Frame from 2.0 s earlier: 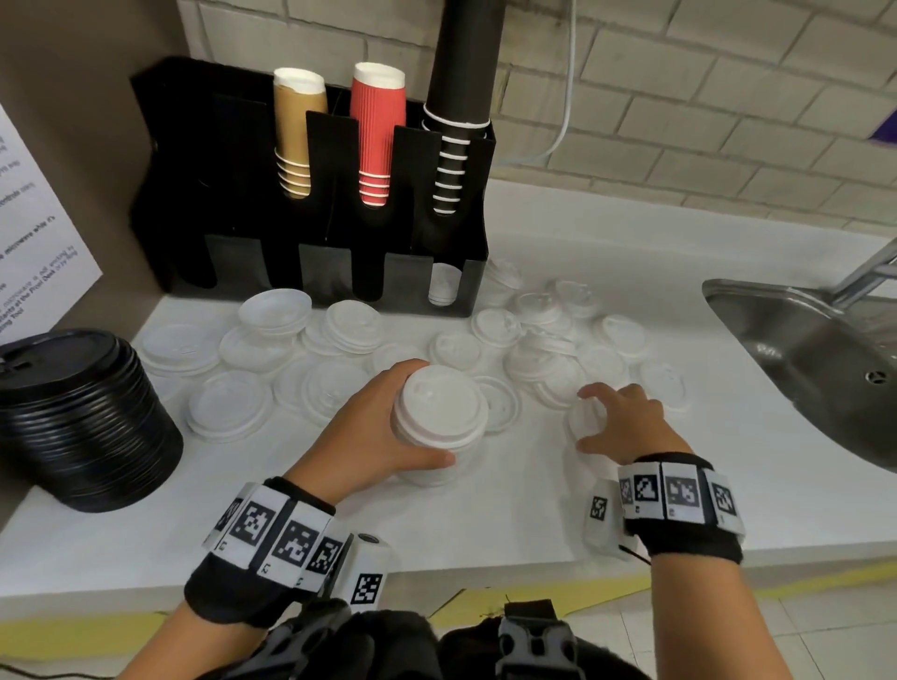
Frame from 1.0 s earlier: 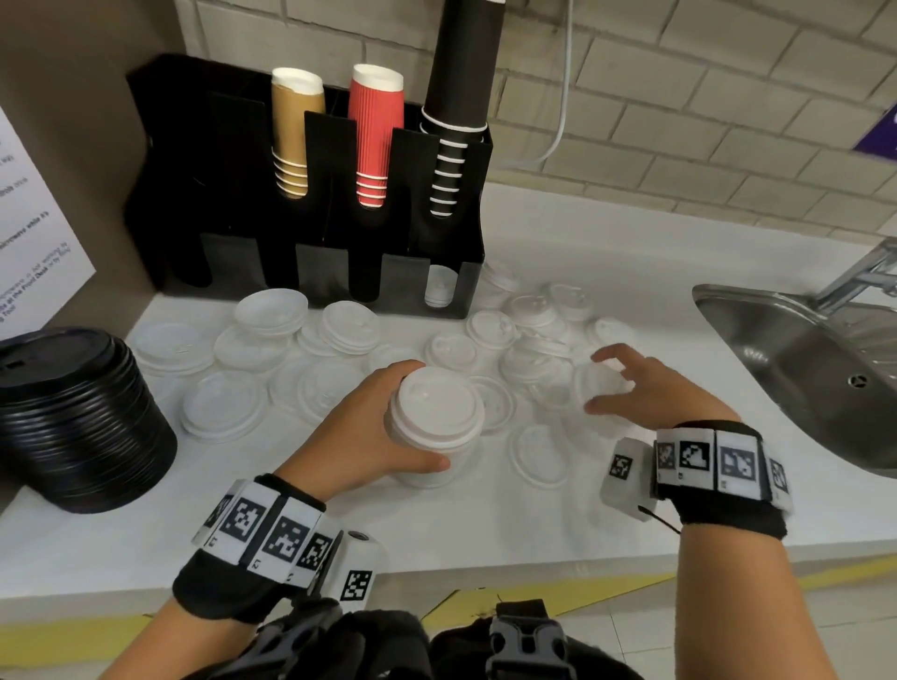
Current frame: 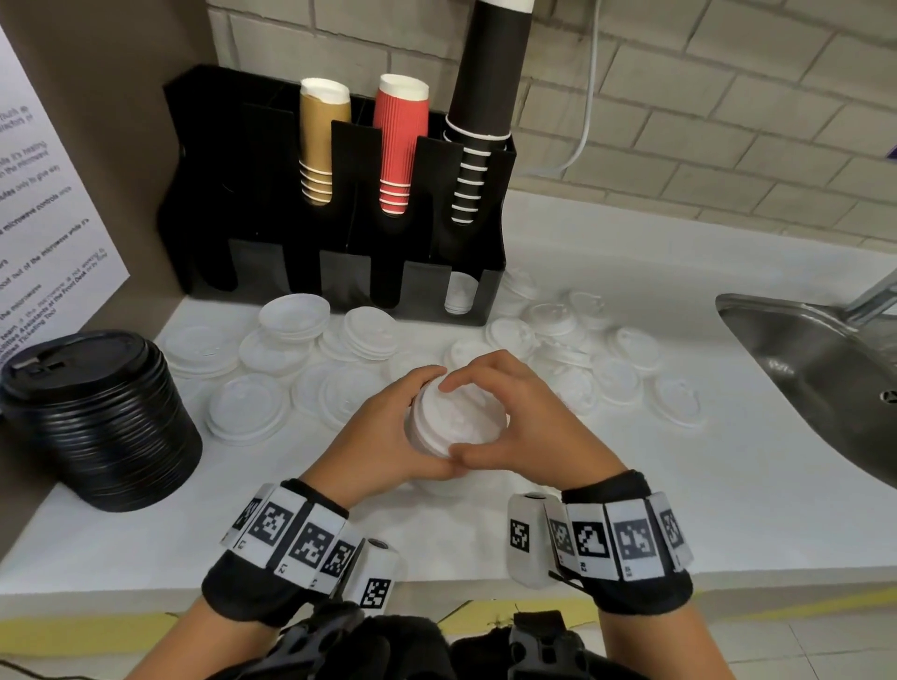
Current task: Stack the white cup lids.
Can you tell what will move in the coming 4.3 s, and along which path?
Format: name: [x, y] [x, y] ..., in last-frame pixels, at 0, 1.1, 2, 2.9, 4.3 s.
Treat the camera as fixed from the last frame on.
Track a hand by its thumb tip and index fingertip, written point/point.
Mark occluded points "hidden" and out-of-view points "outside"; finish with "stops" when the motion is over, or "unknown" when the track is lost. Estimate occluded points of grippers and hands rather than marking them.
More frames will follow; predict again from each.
white cup lid: [549, 374] [549, 374] [559, 380] [537, 334] [524, 358]
right hand: [449, 456]/[437, 387] [602, 402]/[631, 364] [542, 415]/[554, 355] [536, 351]/[555, 295] [517, 357]/[508, 341]

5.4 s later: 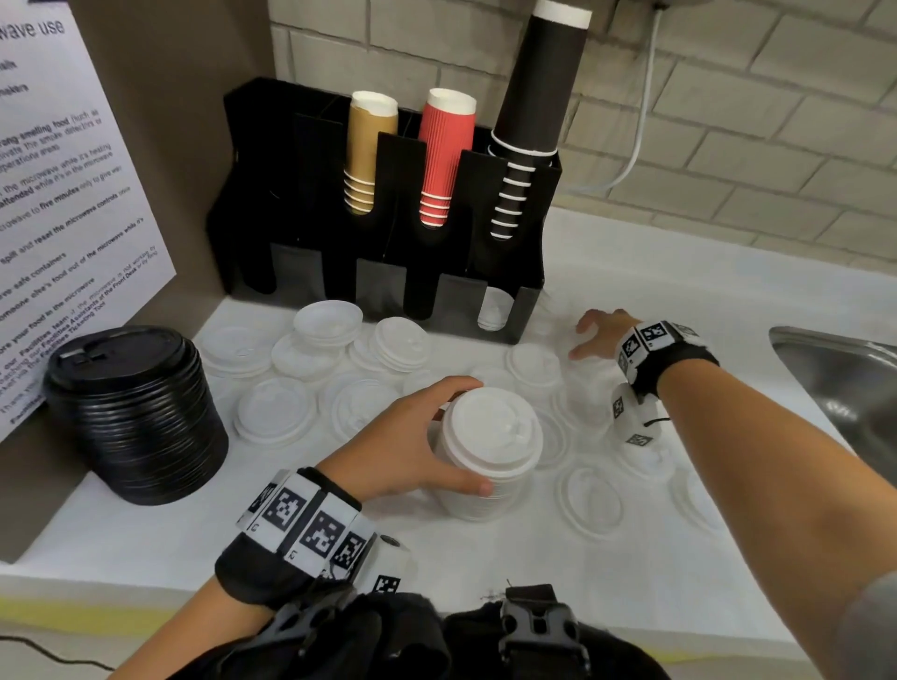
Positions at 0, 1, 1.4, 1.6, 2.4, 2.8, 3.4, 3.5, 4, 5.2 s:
tall stack of white lids: [488, 449] [496, 448] [499, 448] [501, 450] [507, 446] [511, 442] [509, 442] [510, 441] [503, 450] [511, 442]
white cup lid: hidden [609, 338] [575, 317] [536, 382] [517, 415] hidden hidden hidden hidden hidden
white cup lid: hidden hidden hidden hidden [659, 405] [659, 405] [659, 372] [665, 355] [553, 421] hidden
white cup lid: hidden hidden hidden [742, 445] [742, 445] [742, 445] [742, 445] [742, 445] [742, 445] [714, 439]
left hand: [490, 491]/[487, 389] [499, 488]/[496, 388] [503, 488]/[491, 386] [511, 478]/[488, 386] [518, 479]/[487, 360] [519, 472]/[508, 384] [515, 474]/[505, 391] [515, 473]/[505, 389] [518, 474]/[475, 345] [518, 471]/[505, 385]
right hand: [571, 358]/[581, 332] [606, 364]/[594, 320] [578, 345]/[575, 293] [540, 406]/[535, 354] [508, 461]/[504, 397] [629, 374]/[638, 353] [639, 378]/[649, 346] [638, 364]/[651, 329] [526, 408]/[514, 379] [691, 428]/[710, 401]

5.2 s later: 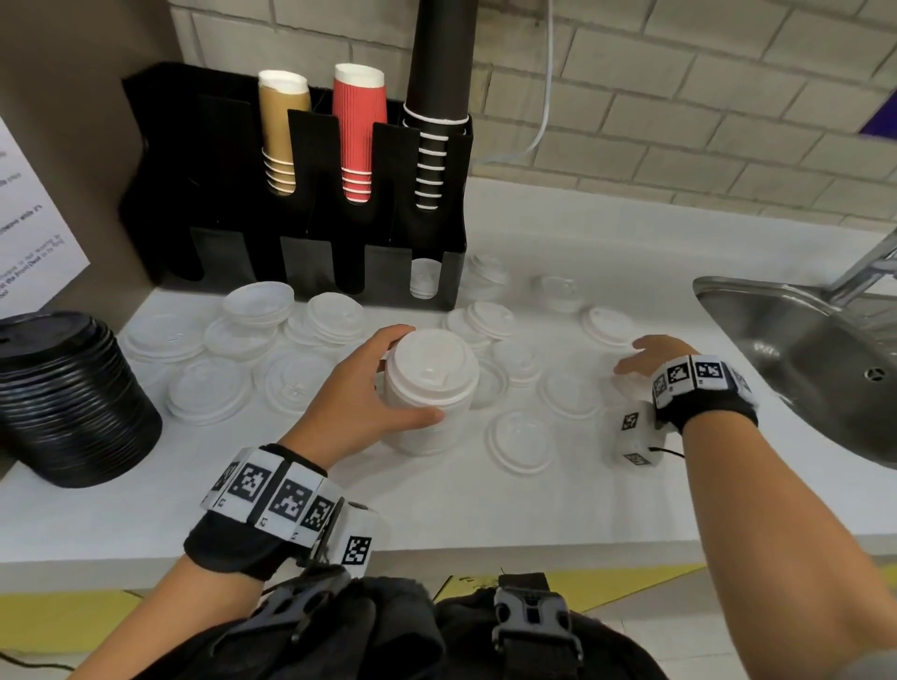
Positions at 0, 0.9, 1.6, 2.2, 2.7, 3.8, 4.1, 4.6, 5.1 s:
tall stack of white lids: [429, 388] [432, 384] [427, 372] [435, 370] [435, 371] [429, 373] [435, 365] stops
white cup lid: [638, 379] [441, 327] [430, 335] hidden hidden hidden hidden hidden hidden
white cup lid: [608, 325] [608, 325] [608, 325] [605, 324] [559, 296] [435, 337] hidden hidden hidden
white cup lid: [558, 292] [558, 292] [558, 292] [558, 292] [558, 292] [558, 292] [559, 300] [562, 312] [540, 280]
left hand: [438, 414]/[419, 336] [448, 397]/[405, 306] [450, 387]/[428, 310] [448, 387]/[437, 314] [446, 387]/[432, 316] [447, 389]/[424, 306] stops
right hand: [615, 370]/[633, 345] [447, 338]/[425, 301] [432, 363]/[417, 307] [583, 318]/[605, 298] [560, 321]/[554, 281] [446, 375]/[400, 318] [462, 292]/[454, 260] [540, 307]/[559, 305] [527, 287]/[533, 260]

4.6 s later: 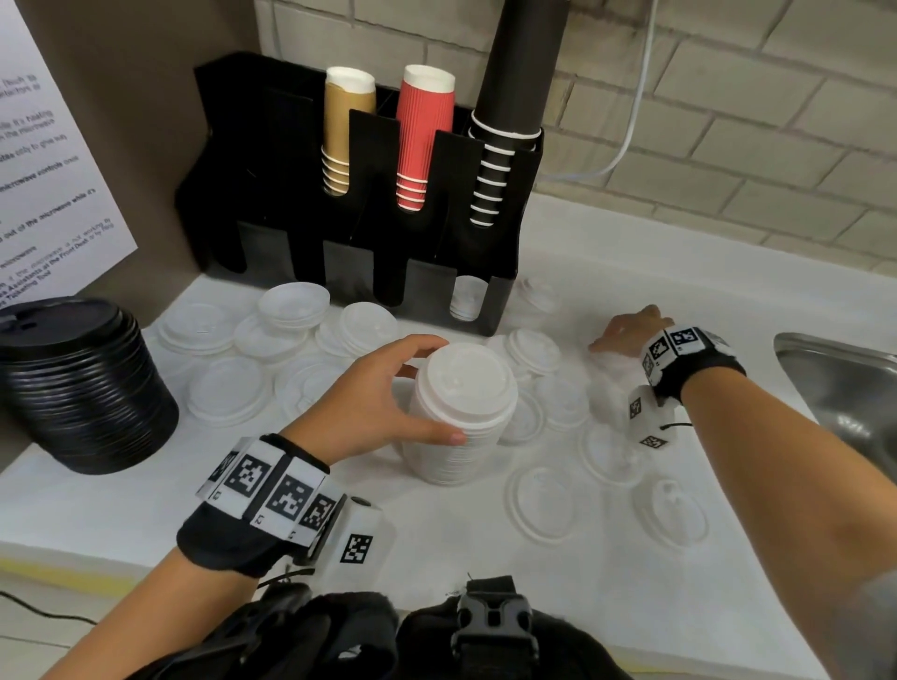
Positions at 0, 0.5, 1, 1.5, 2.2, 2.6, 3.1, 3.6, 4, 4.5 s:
white cup lid: [614, 356] [595, 320] [485, 355] [469, 375] hidden hidden hidden hidden hidden hidden
white cup lid: [535, 293] [535, 293] [535, 293] [535, 293] [535, 293] [535, 293] [520, 297] [567, 237] [479, 332] [442, 375]
left hand: [463, 438]/[454, 343] [463, 442]/[452, 339] [468, 440]/[438, 318] [466, 437]/[433, 315] [470, 435]/[461, 343] [467, 435]/[459, 341] [467, 435]/[461, 342] [469, 435]/[460, 341] [471, 436]/[457, 332] [469, 438]/[453, 349]
right hand: [589, 346]/[612, 346] [578, 325]/[589, 294] [494, 371]/[460, 318] [479, 410]/[437, 349] [537, 306]/[542, 283] [522, 316]/[552, 292] [518, 325]/[514, 287] [557, 229]/[592, 214] [499, 336]/[496, 297] [459, 404]/[447, 341]

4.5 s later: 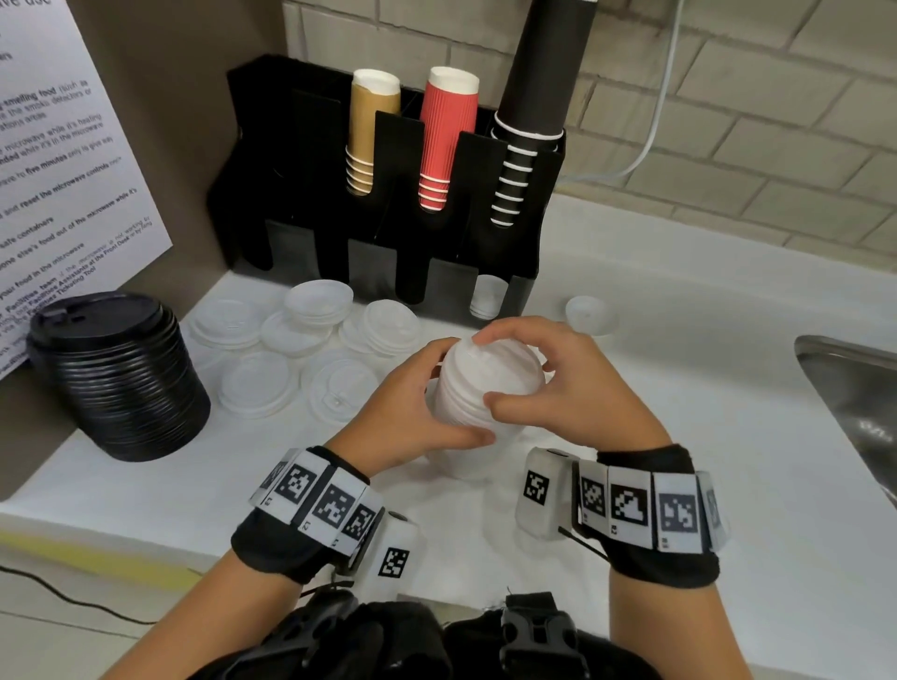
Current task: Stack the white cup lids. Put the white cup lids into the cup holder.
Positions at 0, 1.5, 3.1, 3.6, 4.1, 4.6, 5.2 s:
tall stack of white lids: [478, 409] [494, 373] [83, 110] [109, 113] [206, 115] [209, 136] [192, 261]
left hand: [493, 433]/[477, 346] [462, 335]/[472, 376] [189, 242]/[182, 144] [192, 222]/[187, 142] [267, 212]/[237, 131] [254, 145]/outside [166, 191]/[181, 214]
right hand: [485, 400]/[474, 339] [524, 329]/[507, 340] [243, 403]/[206, 337] [273, 335]/[273, 309] [303, 142]/[254, 173] [297, 172]/[262, 184] [270, 329]/[259, 276]

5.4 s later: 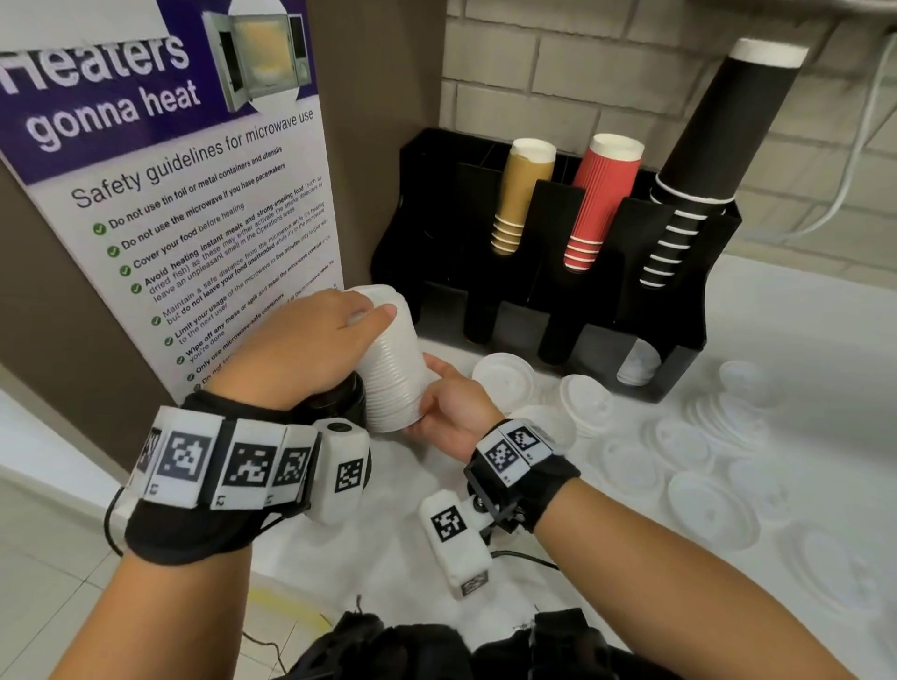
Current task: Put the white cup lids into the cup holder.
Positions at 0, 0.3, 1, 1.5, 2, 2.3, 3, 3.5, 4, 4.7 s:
tall stack of white lids: [391, 359] [384, 364] [376, 362] [374, 348] [373, 331] stops
short stack of small white lids: [639, 362] [639, 362] [639, 362] [639, 362] [639, 362] [639, 362] [649, 320] [657, 284] [571, 349] [548, 360]
left hand: [389, 301]/[384, 310] [392, 307]/[390, 315] [372, 311]/[367, 337] [456, 275]/[478, 255] [505, 305]/[525, 292] [497, 309]/[513, 297] [499, 318]/[515, 306] [517, 323]/[534, 308] [570, 422]/[557, 303] [560, 427]/[543, 318]
right hand: [418, 418]/[407, 358] [386, 395]/[393, 377] [389, 396]/[395, 357] [485, 336]/[488, 305] [643, 304]/[637, 311] [619, 334]/[618, 325] unknown

